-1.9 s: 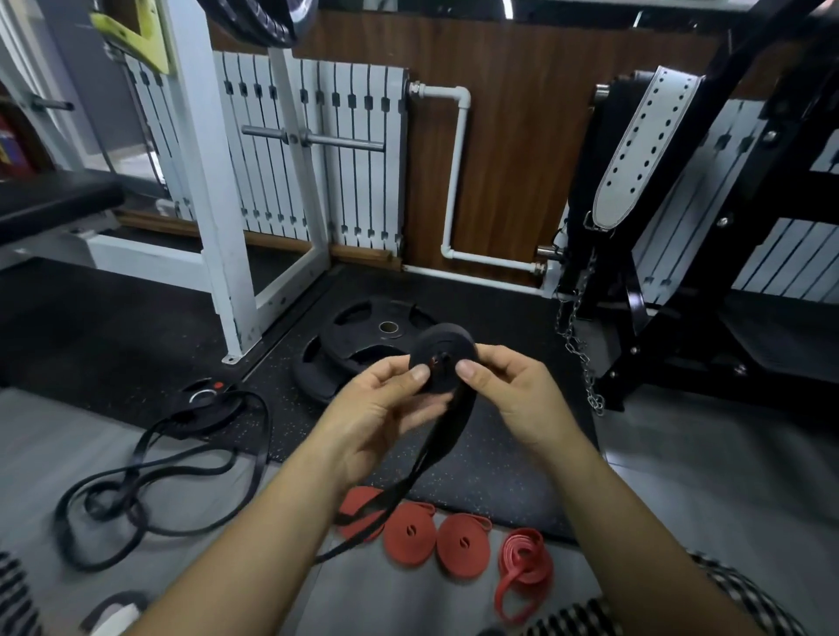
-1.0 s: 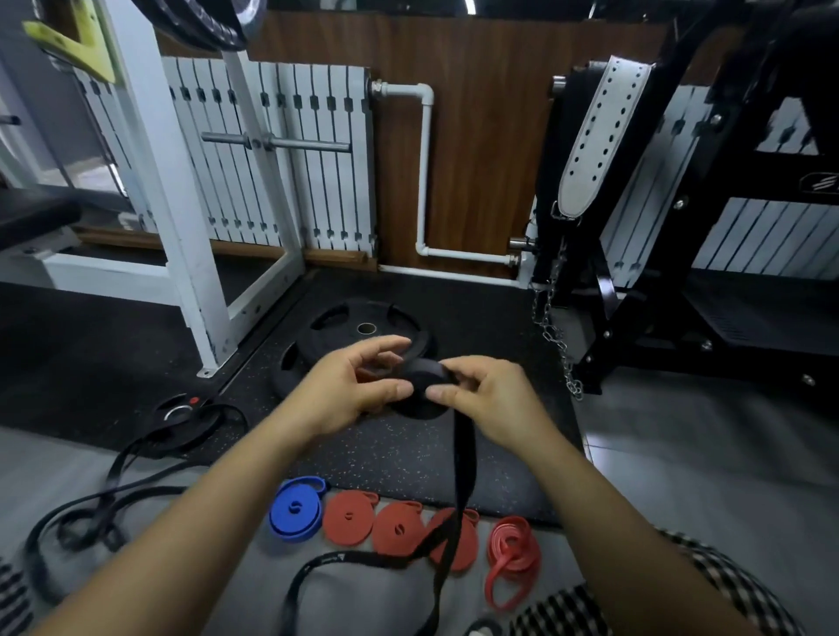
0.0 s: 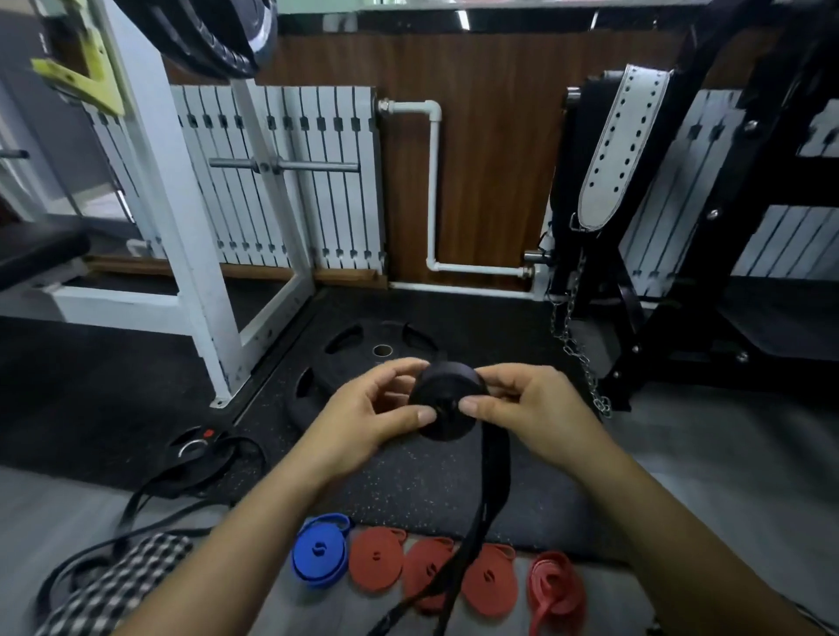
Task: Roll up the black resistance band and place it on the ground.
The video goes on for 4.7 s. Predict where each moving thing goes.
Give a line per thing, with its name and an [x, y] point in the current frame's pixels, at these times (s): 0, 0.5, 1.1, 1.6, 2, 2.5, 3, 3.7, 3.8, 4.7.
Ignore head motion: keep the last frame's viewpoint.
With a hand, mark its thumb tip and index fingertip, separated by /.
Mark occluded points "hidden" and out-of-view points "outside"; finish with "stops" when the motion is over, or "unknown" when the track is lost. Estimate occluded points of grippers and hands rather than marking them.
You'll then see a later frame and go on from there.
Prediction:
black resistance band: [447, 400] [434, 399] [436, 406] [433, 396] [436, 414] [433, 393] [440, 420] [441, 433] [438, 410] [434, 407]
left hand: [432, 413]/[438, 373] [419, 398]/[423, 384] [416, 408]/[419, 386] [416, 402]/[424, 379] [416, 402]/[420, 382] [407, 397]/[418, 382] [420, 416]/[427, 391] [420, 424]/[430, 396] [413, 406]/[416, 383] [414, 409]/[422, 389]
right hand: [454, 402]/[447, 379] [462, 391]/[451, 381] [462, 403]/[464, 384] [452, 407]/[449, 384] [450, 405]/[447, 386] [454, 395]/[444, 377] [454, 415]/[448, 392] [449, 421]/[442, 405] [454, 414]/[451, 390] [462, 401]/[455, 387]

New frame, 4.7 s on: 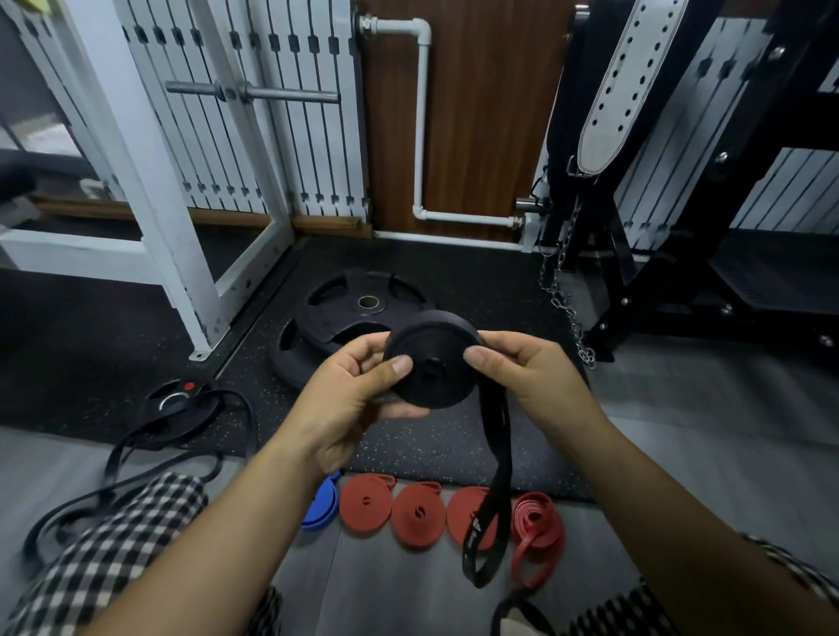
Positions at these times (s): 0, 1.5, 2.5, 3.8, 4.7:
black resistance band: [433, 359] [442, 394] [425, 359] [437, 410] [424, 414]
left hand: [412, 361]/[419, 340] [428, 388]/[435, 365] [403, 354]/[402, 334] [429, 401]/[433, 362] [417, 359]/[425, 350]
right hand: [464, 353]/[457, 337] [460, 382]/[452, 362] [459, 366]/[452, 342] [451, 390]/[441, 371] [439, 378]/[427, 359]

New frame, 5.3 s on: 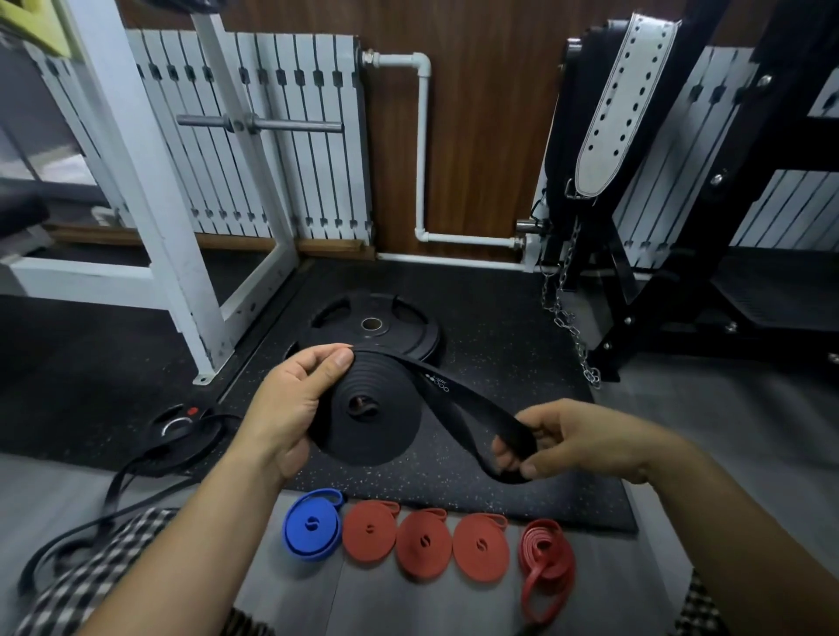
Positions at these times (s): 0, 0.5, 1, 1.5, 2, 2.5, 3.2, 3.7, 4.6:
black resistance band: [367, 408] [364, 419] [383, 440] [373, 391] [375, 430] [345, 393] [320, 437] [355, 561] [408, 555]
left hand: [352, 352]/[359, 348] [364, 366]/[367, 359] [396, 386]/[399, 378] [331, 346]/[336, 345] [366, 366]/[376, 375] [308, 360]/[322, 365] [313, 430]/[304, 441] [353, 567]/[346, 588] [392, 613]/[392, 552]
right hand: [522, 477]/[495, 454] [510, 434]/[500, 432] [415, 420]/[408, 399] [413, 376]/[396, 360] [396, 382]/[382, 363] [397, 358]/[401, 357] [338, 426]/[356, 395] [369, 536]/[378, 518] [432, 539]/[429, 521]

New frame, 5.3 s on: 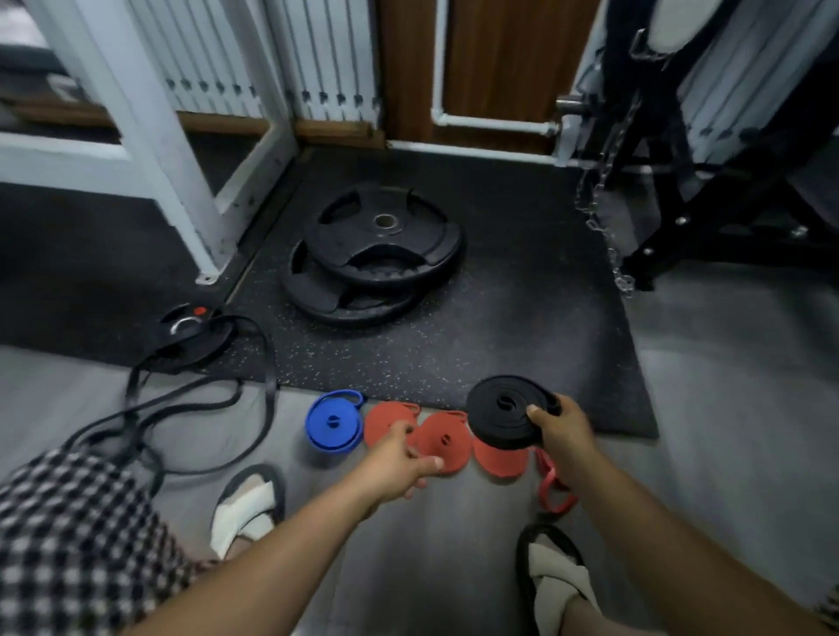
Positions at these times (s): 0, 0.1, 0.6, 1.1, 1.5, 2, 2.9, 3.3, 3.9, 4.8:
black resistance band: [509, 409] [462, 407] [314, 403] [268, 414] [261, 420] [265, 421] [264, 410] stops
black resistance band: [170, 404] [170, 404] [170, 404] [170, 404] [156, 405] [162, 411] [150, 393] outside [62, 365] [153, 341]
left hand: [442, 458]/[417, 420] [409, 457]/[383, 422] [255, 449]/[252, 438] [202, 457]/[188, 433] [126, 412]/[120, 417] [238, 433]/[231, 437] [192, 376]/[180, 380] outside outside [114, 369]/[89, 313]
right hand: [528, 412]/[527, 401] [476, 406]/[480, 395] [322, 389]/[335, 374] [274, 400]/[284, 387] [281, 399]/[296, 393] [294, 394]/[302, 391] [259, 386]/[256, 382] outside outside [94, 346]/[53, 333]

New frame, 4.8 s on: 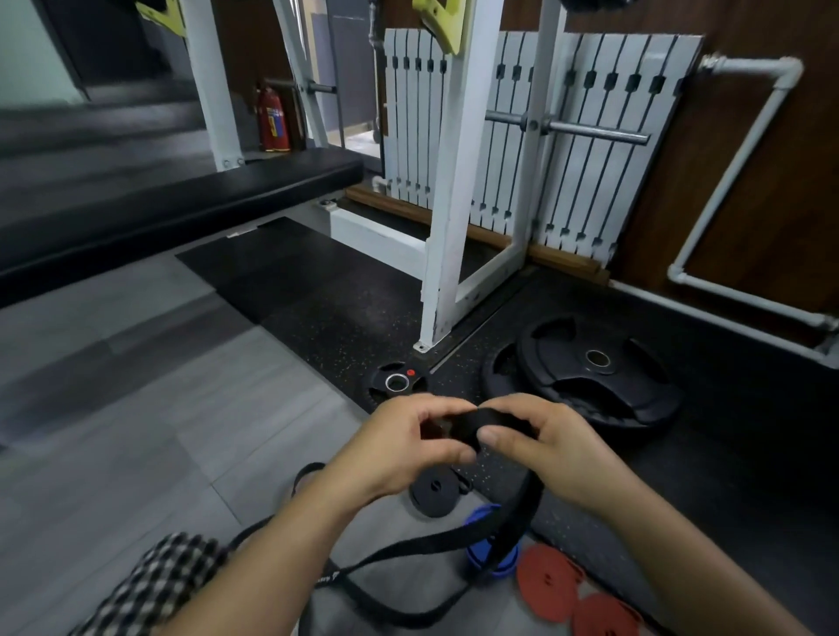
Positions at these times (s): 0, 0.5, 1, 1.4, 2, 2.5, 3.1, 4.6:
black resistance band: [488, 435] [491, 398] [485, 404] [501, 384] [498, 373] [505, 388] [496, 398] [476, 371]
left hand: [482, 456]/[497, 415] [480, 405]/[492, 383] [472, 403]/[482, 382] [492, 392]/[494, 372] [492, 386]/[497, 366] [488, 392]/[497, 371] [482, 395]/[499, 372] [463, 374]/[463, 353]
right hand: [473, 431]/[466, 417] [492, 416]/[495, 385] [485, 408]/[482, 396] [499, 385]/[495, 365] [515, 392]/[503, 364] [513, 396]/[514, 371] [499, 408]/[498, 388] [490, 393]/[488, 372]

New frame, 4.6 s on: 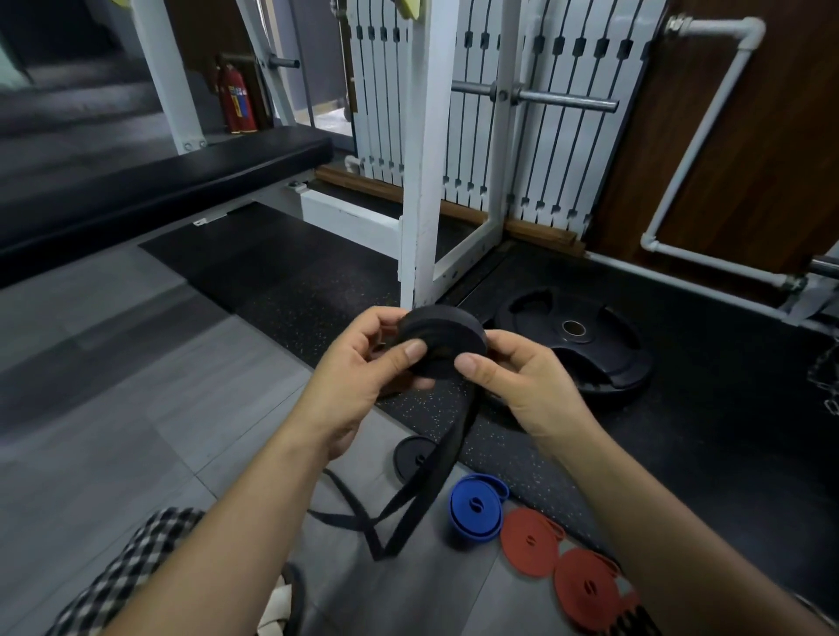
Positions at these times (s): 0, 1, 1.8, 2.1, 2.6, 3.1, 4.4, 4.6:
black resistance band: [442, 342] [440, 357] [447, 382] [449, 329] [438, 365] [437, 341] [412, 390] [400, 347]
left hand: [424, 344]/[423, 323] [428, 366]/[433, 315] [434, 371]/[448, 340] [422, 338]/[432, 323] [422, 353]/[427, 326] [412, 345]/[415, 337] [424, 369]/[420, 342] [385, 320]/[389, 306]
right hand: [452, 361]/[449, 340] [453, 370]/[445, 345] [454, 384]/[453, 353] [471, 352]/[470, 317] [453, 370]/[453, 344] [458, 350]/[453, 334] [432, 393]/[425, 396] [434, 374]/[426, 365]

